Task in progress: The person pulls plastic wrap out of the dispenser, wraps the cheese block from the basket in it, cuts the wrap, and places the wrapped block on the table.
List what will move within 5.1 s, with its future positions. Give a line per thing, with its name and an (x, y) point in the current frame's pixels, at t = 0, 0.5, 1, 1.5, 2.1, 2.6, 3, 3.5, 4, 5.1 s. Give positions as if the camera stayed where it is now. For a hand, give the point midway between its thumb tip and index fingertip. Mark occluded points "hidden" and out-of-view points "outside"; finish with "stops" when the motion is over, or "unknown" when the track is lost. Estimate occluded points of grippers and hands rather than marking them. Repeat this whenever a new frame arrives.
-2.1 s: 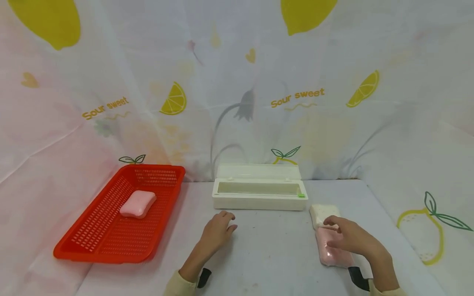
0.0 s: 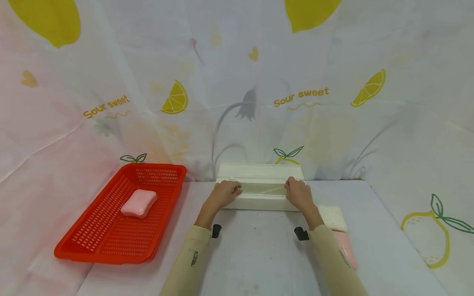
clear plastic wrap sheet: (263, 190) (268, 189) (266, 189) (268, 190) (265, 190) (264, 188) (262, 188) (260, 190) (260, 187) (262, 178)
left hand: (238, 191) (249, 192) (247, 191) (250, 196) (241, 194) (240, 190) (236, 188) (231, 189) (228, 181) (224, 166)
right hand: (283, 187) (282, 185) (281, 185) (280, 185) (281, 185) (281, 186) (281, 186) (280, 192) (283, 184) (289, 171)

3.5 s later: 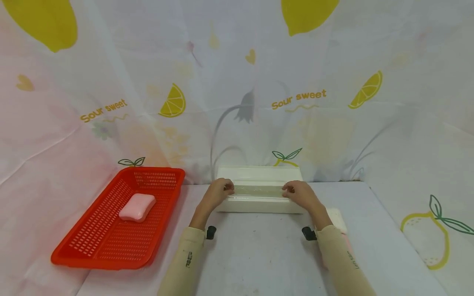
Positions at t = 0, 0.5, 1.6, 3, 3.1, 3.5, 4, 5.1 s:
clear plastic wrap sheet: (258, 192) (258, 189) (260, 181) (263, 168) (264, 168) (265, 176) (264, 214) (259, 246)
left hand: (230, 191) (226, 184) (223, 169) (210, 140) (209, 139) (211, 159) (218, 219) (219, 280)
right hand: (279, 194) (281, 186) (287, 173) (308, 138) (311, 138) (312, 160) (302, 215) (289, 279)

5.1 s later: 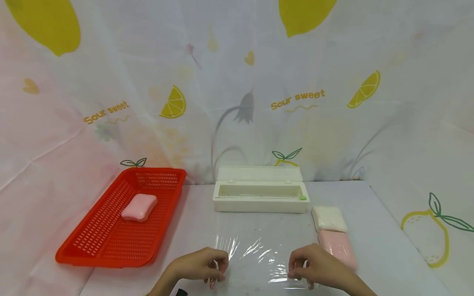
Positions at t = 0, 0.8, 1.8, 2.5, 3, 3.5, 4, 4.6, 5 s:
left hand: (219, 278) (222, 285) (198, 227) (154, 191) (146, 192) (142, 200) stops
right hand: (288, 277) (282, 285) stops

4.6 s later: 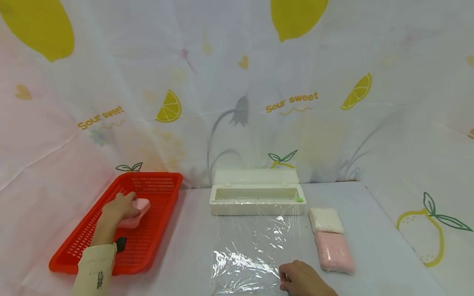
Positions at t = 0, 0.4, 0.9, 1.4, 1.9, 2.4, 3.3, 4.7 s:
pink block: (135, 212) (137, 210) (149, 214) (180, 217) (220, 223) (245, 229) (261, 255) (258, 252)
left hand: (133, 206) (135, 205) (145, 214) (178, 222) (214, 230) (238, 236) (259, 261) (227, 295)

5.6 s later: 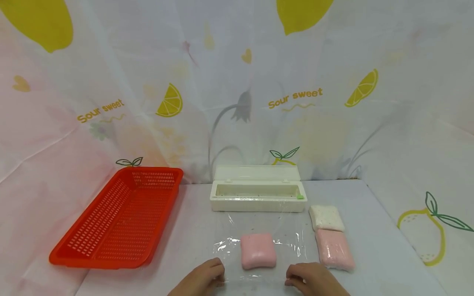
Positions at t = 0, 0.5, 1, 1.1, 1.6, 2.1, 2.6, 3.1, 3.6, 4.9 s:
pink block: (258, 251) (258, 251) (258, 251) (258, 251) (258, 251) (258, 251) (258, 251) (259, 250) (259, 250) (258, 229)
clear plastic wrap sheet: (258, 241) (258, 240) (258, 231) (258, 230) (257, 230) (258, 232) (258, 231) (259, 231) (259, 231) (258, 219)
left hand: (219, 286) (222, 277) (222, 259) (222, 255) (224, 244) (226, 251) (229, 253) (236, 255) (244, 261) (242, 228)
right hand: (283, 286) (288, 285) (287, 256) (286, 252) (279, 244) (277, 249) (275, 251) (270, 250) (266, 264) (265, 228)

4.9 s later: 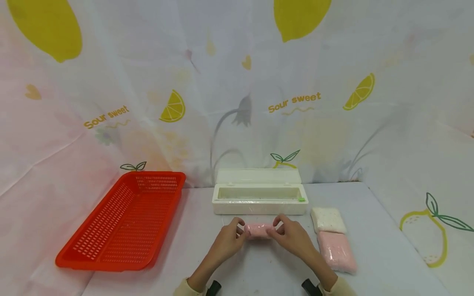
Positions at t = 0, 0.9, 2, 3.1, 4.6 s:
pink block: (259, 231) (258, 218) stops
left hand: (244, 231) (245, 211) (244, 210) (278, 199) (289, 200)
right hand: (266, 230) (264, 212) (293, 196) stops

